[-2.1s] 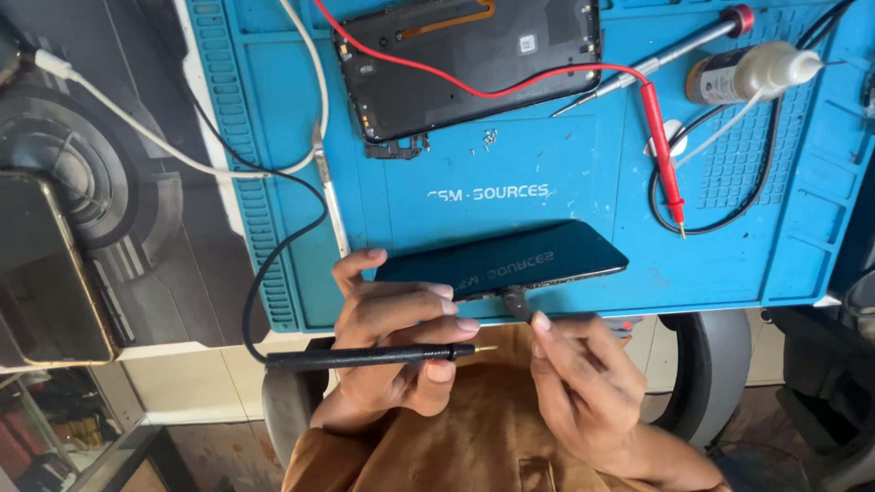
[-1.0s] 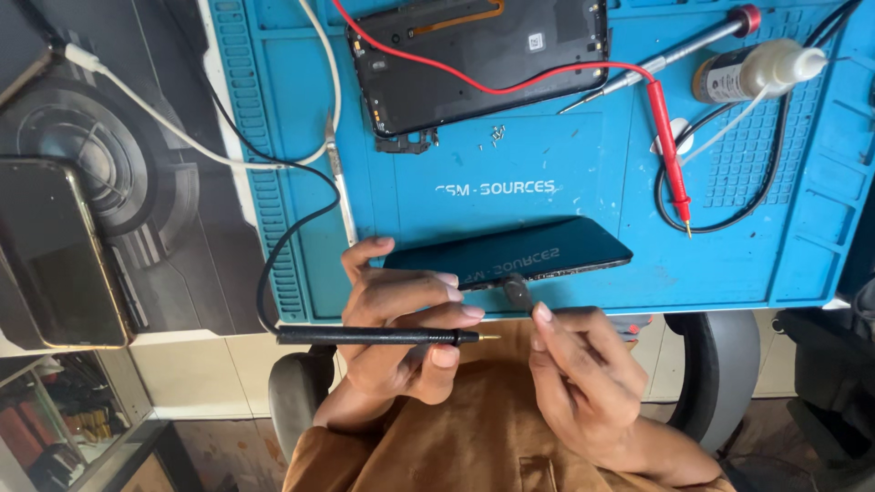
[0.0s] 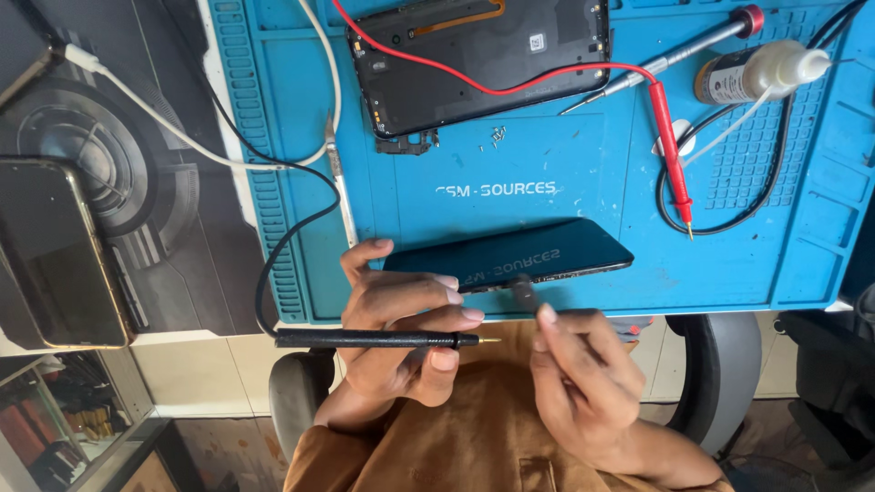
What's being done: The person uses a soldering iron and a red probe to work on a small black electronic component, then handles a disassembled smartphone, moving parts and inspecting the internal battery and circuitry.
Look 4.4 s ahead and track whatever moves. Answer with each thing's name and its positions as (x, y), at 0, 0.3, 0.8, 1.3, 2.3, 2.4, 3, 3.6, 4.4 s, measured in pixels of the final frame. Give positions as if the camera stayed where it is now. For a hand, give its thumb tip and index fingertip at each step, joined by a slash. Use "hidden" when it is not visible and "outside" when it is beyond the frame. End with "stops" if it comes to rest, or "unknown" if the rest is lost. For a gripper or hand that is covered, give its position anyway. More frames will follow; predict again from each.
black multimeter probe: (380, 339) (377, 336) (379, 326) (383, 318) (389, 320) (393, 317) (410, 333) (400, 329) (411, 327)
red multimeter probe: (671, 153) (671, 153) (671, 153) (671, 153) (671, 153) (660, 152) (755, 230) (672, 248) (671, 281)
black smartphone body with screen: (509, 256) (508, 255) (503, 276) (497, 287) (497, 304) (499, 299) (492, 282) (482, 272) (481, 269)
black and red toothbrush: (530, 303) (628, 308) (757, 204) stops
left hand: (451, 348)/(465, 318) (449, 344)/(464, 315) (449, 345)/(462, 308) (447, 347)/(461, 316) (450, 343)/(462, 316) (453, 338)/(463, 309) (477, 320)/(469, 288) (470, 313)/(469, 285) (477, 306)/(473, 279)
right hand: (544, 331)/(551, 307) (612, 331)/(643, 306) (641, 306)/(658, 273) (533, 294)/(516, 291) (639, 231)/(659, 208) (651, 202)/(687, 170) (642, 291)/(698, 255) (573, 272)/(627, 253) (565, 286)/(616, 273)

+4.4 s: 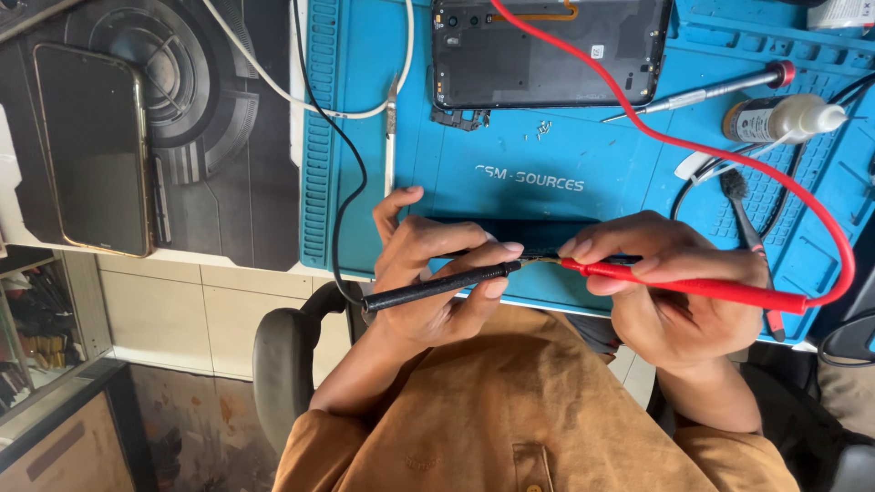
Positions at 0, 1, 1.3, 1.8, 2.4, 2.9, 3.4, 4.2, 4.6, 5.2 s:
black multimeter probe: (443, 284) (443, 282) (443, 283) (449, 283) (444, 282) (443, 279) (444, 276) (432, 267) stops
red multimeter probe: (686, 286) (680, 298) (679, 300) (674, 305) (658, 290) (656, 288) (660, 283) (674, 284) (672, 287) (677, 279)
black smartphone body with screen: (525, 238) (526, 240) (526, 241) (531, 256) (519, 275) (518, 272) (520, 267) (516, 253) stops
left hand: (510, 275)/(510, 249) (511, 275)/(510, 251) (510, 276)/(509, 253) (509, 276)/(510, 262) (496, 284)/(495, 275) (496, 285)/(495, 274) (498, 278)/(497, 269) (492, 265)/(495, 248) stops
right hand: (604, 262)/(658, 251) (602, 265)/(653, 262) (602, 267)/(653, 264) (608, 279)/(647, 271) (596, 280)/(635, 271) (591, 282)/(631, 273) (594, 273)/(636, 265) (590, 254)/(646, 258) (589, 259)/(645, 258) (604, 259)/(652, 257)

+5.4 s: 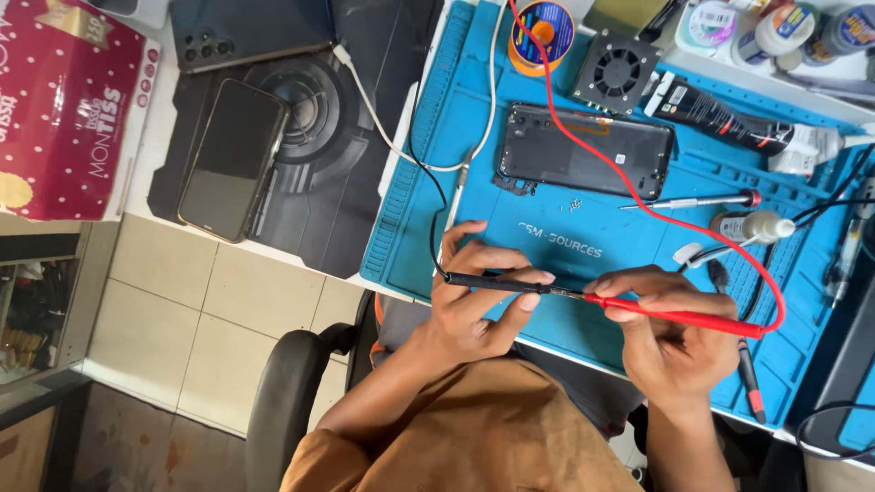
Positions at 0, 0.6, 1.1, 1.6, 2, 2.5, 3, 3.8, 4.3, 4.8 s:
black multimeter probe: (499, 284) (494, 276) (498, 282) (500, 285) (497, 278) (490, 280) (491, 280) (491, 283) (495, 274) (473, 273)
red multimeter probe: (675, 314) (679, 314) (676, 310) (680, 320) (667, 322) (687, 312) (683, 315) (672, 323) (666, 317) (744, 315)
left hand: (543, 293)/(545, 279) (535, 283)/(540, 271) (537, 283)/(542, 273) (538, 288)/(543, 274) (536, 292)/(541, 278) (535, 286)/(540, 274) (536, 287)/(540, 276) (537, 290)/(538, 279) (531, 286)/(536, 274) (523, 289)/(532, 276)
right hand: (619, 294)/(655, 292) (615, 293)/(663, 295) (614, 294)/(663, 289) (618, 302)/(666, 301) (606, 301)/(649, 298) (619, 293)/(672, 293) (615, 296)/(665, 294) (608, 303)/(659, 303) (606, 294)/(648, 294) (675, 303)/(726, 294)

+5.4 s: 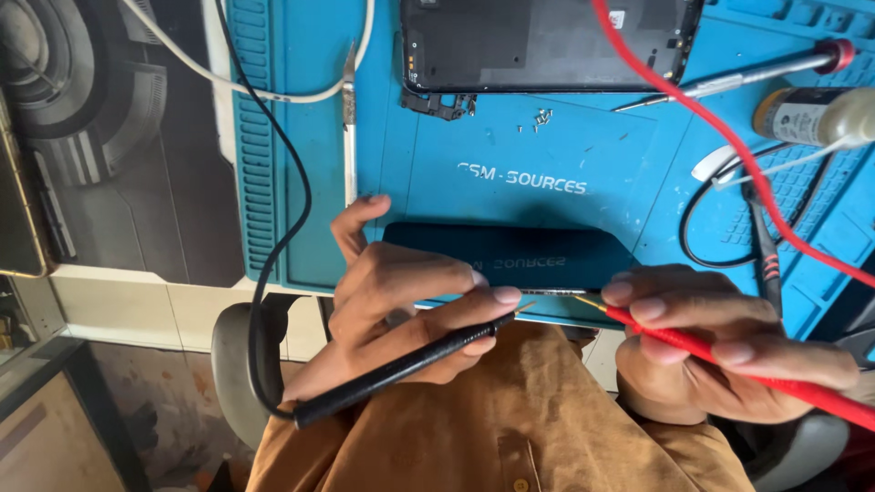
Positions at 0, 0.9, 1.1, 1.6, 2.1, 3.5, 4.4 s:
black multimeter probe: (407, 366) (408, 365) (424, 390) (446, 364) (444, 355) (449, 331) (451, 337)
red multimeter probe: (745, 366) (733, 363) (732, 363) (730, 353) (737, 358) (703, 359) (789, 320)
black smartphone body with screen: (509, 260) (505, 257) (502, 257) (504, 257) (513, 267) (531, 304) (550, 309)
left hand: (503, 320)/(504, 302) (502, 324)/(501, 295) (523, 328)/(515, 307) (528, 316)/(531, 292) (522, 322)/(528, 289) (509, 328)/(510, 312) (518, 321)/(523, 300)
right hand: (664, 345)/(714, 334) (645, 347)/(664, 325) (638, 340)/(659, 312) (633, 301)/(723, 320) (643, 309)/(717, 320) (613, 321)/(674, 333) (684, 293)/(754, 288)

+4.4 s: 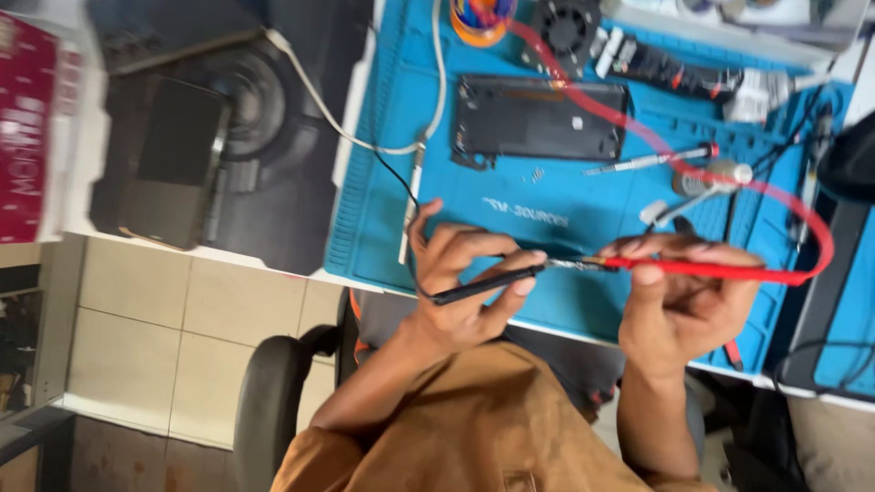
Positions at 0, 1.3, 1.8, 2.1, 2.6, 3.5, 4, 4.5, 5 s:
red multimeter probe: (704, 271) (683, 287) (682, 292) (689, 287) (687, 289) (685, 289) (686, 285) stops
black smartphone body with screen: (554, 261) (542, 246) (542, 247) (542, 248) (541, 248) (542, 245) (556, 251) (547, 248) (554, 250)
right hand: (639, 259)/(682, 257) (615, 268)/(667, 267) (613, 272)/(666, 271) (622, 268)/(676, 270) (620, 269)/(675, 269) (617, 265)/(672, 266) (623, 264)/(668, 267) (627, 263)/(675, 264) (630, 268)/(681, 268)

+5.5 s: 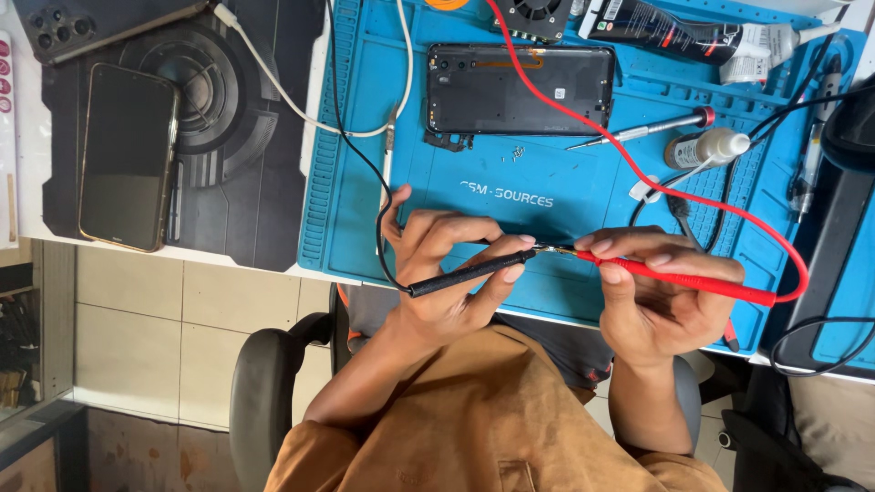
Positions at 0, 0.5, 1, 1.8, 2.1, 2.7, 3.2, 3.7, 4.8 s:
black multimeter probe: (472, 272) (472, 272) (471, 273) (473, 274) (473, 273) (468, 273) (455, 273) (465, 280) (440, 285)
red multimeter probe: (678, 277) (678, 280) (679, 282) (680, 283) (678, 281) (680, 279) (676, 282) (666, 286) (662, 288)
black smartphone body with screen: (536, 243) (536, 243) (537, 245) (537, 247) (537, 251) (535, 249) (517, 237) (508, 227) (507, 232)
left hand: (525, 260)/(529, 241) (525, 260)/(529, 244) (524, 261)/(527, 245) (525, 262)/(529, 246) (523, 263)/(526, 247) (521, 265)/(524, 243) (511, 262)/(511, 237) (513, 262)/(517, 237) (493, 263)/(496, 241)
right hand: (612, 257)/(665, 257) (610, 260)/(664, 258) (612, 262)/(664, 259) (613, 261)/(668, 259) (615, 261)/(667, 259) (616, 258)/(668, 260) (611, 263)/(669, 265) (599, 264)/(660, 267) (594, 262)/(656, 268)

